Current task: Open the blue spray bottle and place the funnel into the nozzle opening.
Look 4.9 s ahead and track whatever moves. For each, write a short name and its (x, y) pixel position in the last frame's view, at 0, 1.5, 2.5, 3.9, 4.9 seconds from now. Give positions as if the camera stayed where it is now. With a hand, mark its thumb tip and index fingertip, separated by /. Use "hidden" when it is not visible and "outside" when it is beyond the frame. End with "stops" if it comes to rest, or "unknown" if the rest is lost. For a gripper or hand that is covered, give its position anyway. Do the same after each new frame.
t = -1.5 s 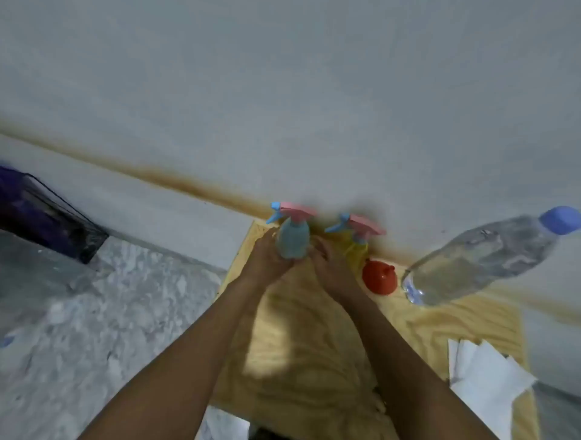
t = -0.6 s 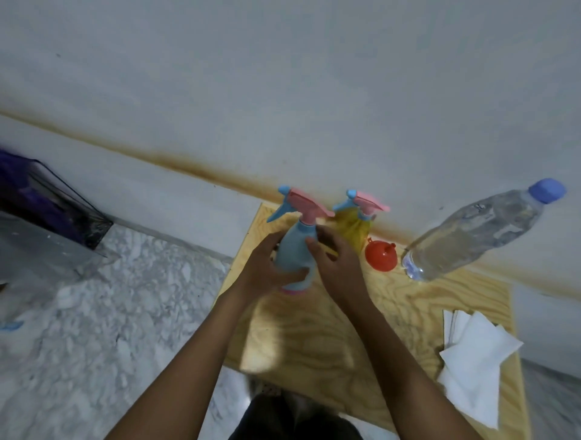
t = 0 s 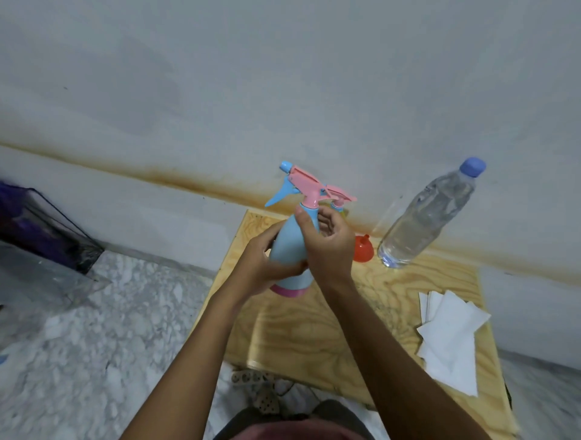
blue spray bottle: (293, 252) (311, 254) (317, 261) (316, 301) (316, 301)
pink and blue spray head: (302, 184) (337, 184) (349, 195) (355, 280) (358, 280)
left hand: (307, 263)/(301, 224) (336, 265)/(325, 224) (338, 279)/(318, 237) (335, 307)/(319, 281) (334, 310)/(320, 286)
right hand: (297, 208)/(306, 209) (319, 206)/(324, 201) (343, 214)/(341, 210) (363, 293)/(361, 292) (365, 235)/(366, 236)

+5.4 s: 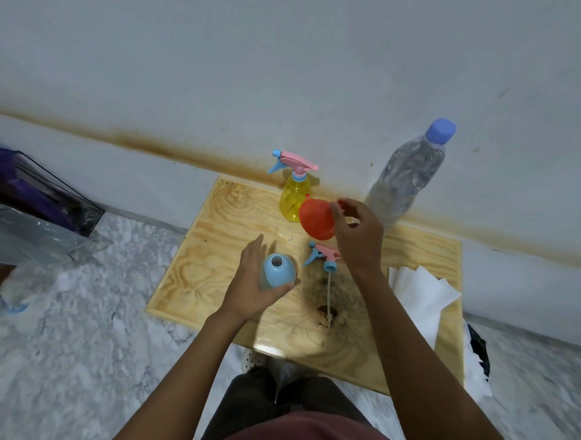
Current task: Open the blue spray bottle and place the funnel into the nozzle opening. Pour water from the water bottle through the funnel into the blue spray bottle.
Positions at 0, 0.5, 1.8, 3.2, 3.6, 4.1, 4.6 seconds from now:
red funnel: (318, 218) (292, 245) (279, 255) stops
clear plastic water bottle: (406, 178) (406, 178) (406, 178) (395, 193) (398, 230) (383, 264) (385, 269)
blue bottle cap: (440, 131) (440, 131) (440, 131) (439, 143) (457, 178) (432, 232) (439, 239)
left hand: (293, 284)/(263, 234) (270, 234)/(278, 220) (261, 238)/(261, 243) (435, 188)/(424, 149) (457, 234)/(437, 183) (425, 280)/(421, 230) (440, 285)/(417, 218)
right hand: (335, 203)/(338, 200) (312, 210)/(304, 224) (293, 243)/(294, 241) (389, 200)/(418, 178) (389, 242)/(424, 217) (370, 283)/(407, 251) (476, 247)/(475, 229)

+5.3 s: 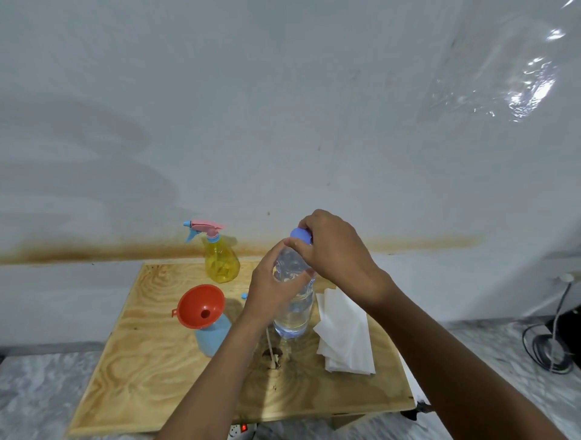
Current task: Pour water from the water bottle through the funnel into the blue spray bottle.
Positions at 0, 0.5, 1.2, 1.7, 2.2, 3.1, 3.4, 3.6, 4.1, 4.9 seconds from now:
clear plastic water bottle: (294, 289) (295, 289) (295, 289) (295, 289) (295, 289) (296, 285) (297, 285) (297, 286) (296, 282) (290, 249)
blue bottle cap: (300, 236) (301, 236) (301, 235) (299, 236) (299, 232) (310, 352) stops
left hand: (313, 269)/(297, 243) (313, 270)/(301, 247) (316, 269)/(302, 246) (315, 268)/(287, 239) (315, 267)/(290, 238) (317, 271)/(291, 242) (316, 271)/(291, 242) (318, 273)/(293, 241) (304, 267)/(293, 239) (292, 221)/(282, 194)
right hand: (286, 236)/(300, 230) (287, 240)/(304, 233) (286, 235)/(298, 227) (294, 242)/(290, 229) (294, 240)/(287, 225) (310, 345)/(310, 341) (304, 349)/(307, 339) (311, 322)/(319, 311) (274, 293)/(313, 254) (269, 250)/(316, 205)

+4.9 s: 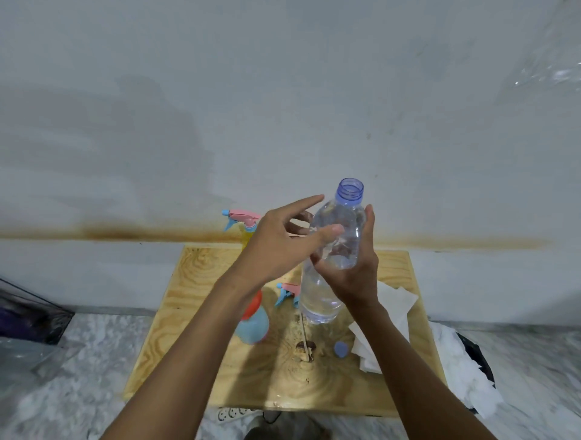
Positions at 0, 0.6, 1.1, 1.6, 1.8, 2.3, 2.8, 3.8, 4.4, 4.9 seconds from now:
red funnel: (252, 304) (236, 298) stops
clear plastic water bottle: (332, 252) (321, 302) (322, 337) (327, 359) (326, 360) (328, 361) stops
left hand: (339, 226)/(327, 193) (252, 324)/(227, 280) (251, 319)/(232, 286) stops
right hand: (309, 252)/(364, 204) (297, 295)/(310, 238) (289, 324)/(291, 265) (281, 340)/(279, 289) (280, 341)/(276, 289) (283, 340)/(274, 295) (285, 338)/(272, 299) (286, 337)/(273, 305) (285, 339)/(274, 308) (281, 337)/(272, 299)

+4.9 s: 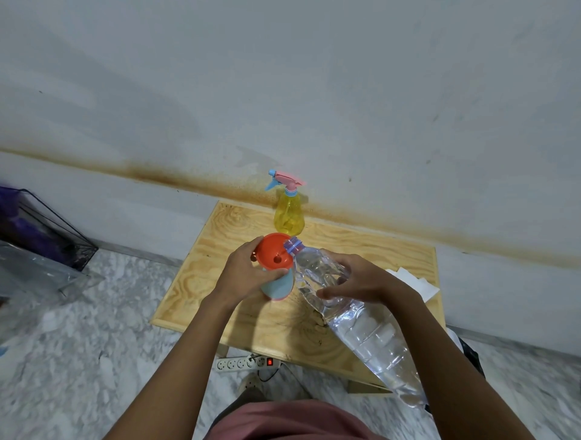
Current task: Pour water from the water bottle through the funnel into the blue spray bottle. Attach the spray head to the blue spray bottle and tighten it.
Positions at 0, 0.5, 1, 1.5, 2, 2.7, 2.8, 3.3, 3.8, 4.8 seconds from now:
red funnel: (276, 251) (277, 252) (277, 251) (278, 250) (279, 249) (279, 250) (278, 250) (278, 250) (302, 250) (306, 298)
clear plastic water bottle: (358, 323) (343, 296) (355, 257) (365, 234) (368, 236) (371, 232) stops
left hand: (286, 272)/(269, 238) (286, 272)/(267, 237) (287, 271)/(270, 236) (287, 271)/(270, 235) (287, 271)/(268, 235) (287, 271)/(267, 233) (287, 272)/(268, 233) (284, 278)/(272, 249) (283, 274)/(278, 253) (283, 274)/(279, 255)
right hand: (316, 292)/(309, 258) (318, 288)/(324, 236) (336, 248)/(373, 210) (348, 224)/(390, 197) (350, 227)/(395, 201) (315, 252)/(318, 247) (303, 245)/(306, 243) (297, 242)/(296, 246) (322, 252)/(320, 247) (319, 317)/(321, 307)

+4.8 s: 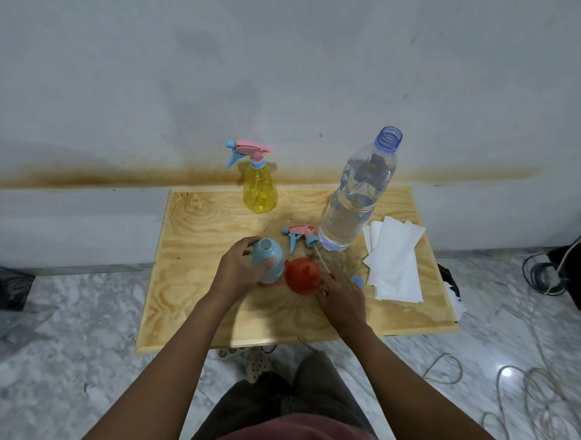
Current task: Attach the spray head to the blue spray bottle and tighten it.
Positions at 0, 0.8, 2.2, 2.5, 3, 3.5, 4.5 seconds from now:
blue spray bottle: (268, 260) (260, 257) (245, 245) (241, 243) (234, 242) (226, 236) (228, 220)
pink and blue spray head: (300, 233) (292, 235) (278, 130) (236, 170) (219, 184) (212, 166) (231, 140)
left hand: (274, 259)/(263, 239) (270, 263)/(257, 235) (262, 255)/(244, 223) (261, 248)/(242, 219) (257, 241)/(233, 210) (248, 234)/(231, 199) (250, 214)/(236, 180)
right hand: (321, 290)/(320, 278) (300, 243)/(304, 238) (272, 151)/(272, 133) (240, 192)/(238, 175) (224, 206)/(228, 185) (225, 197)/(230, 184) (220, 177)/(224, 161)

